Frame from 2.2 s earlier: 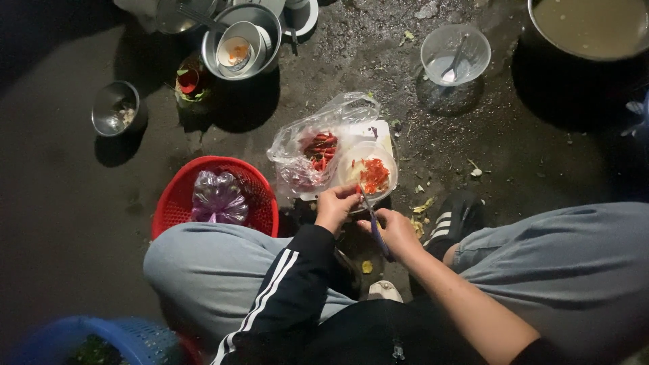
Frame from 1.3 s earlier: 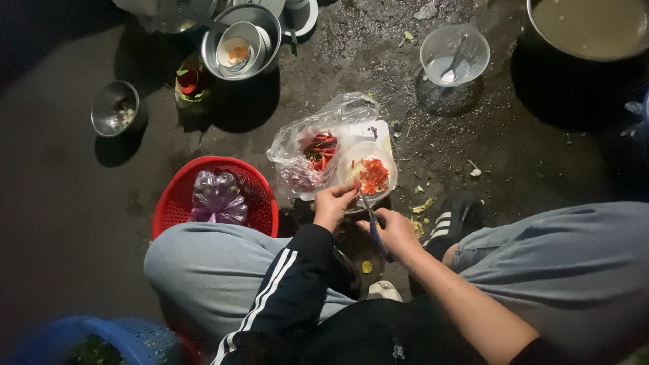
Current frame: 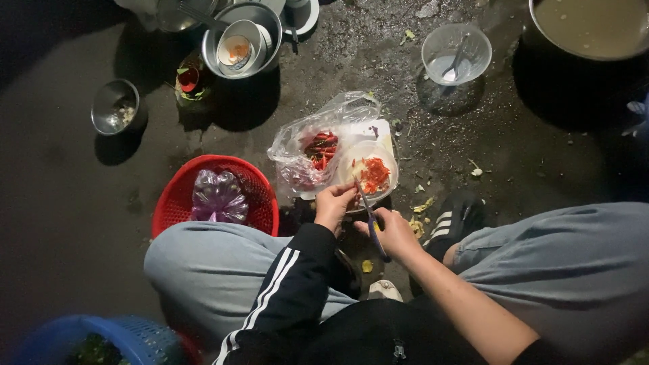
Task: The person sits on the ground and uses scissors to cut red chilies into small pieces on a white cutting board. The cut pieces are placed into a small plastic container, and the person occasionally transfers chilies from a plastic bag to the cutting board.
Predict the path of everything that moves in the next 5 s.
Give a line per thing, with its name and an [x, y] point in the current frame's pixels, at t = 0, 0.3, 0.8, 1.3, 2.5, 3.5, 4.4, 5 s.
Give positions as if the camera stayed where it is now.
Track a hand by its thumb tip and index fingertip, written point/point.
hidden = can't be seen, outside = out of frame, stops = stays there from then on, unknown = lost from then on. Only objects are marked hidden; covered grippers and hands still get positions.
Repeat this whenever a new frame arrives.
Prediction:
red chili: hidden hidden hidden hidden hidden hidden [321, 152] [336, 156]
left hand: [359, 190]/[354, 184] [358, 190]/[353, 185] [357, 188]/[353, 183] [359, 192]/[354, 186] [357, 193]/[352, 184] [353, 187]/[346, 182] [324, 158]/[320, 155] [338, 158]/[331, 157]

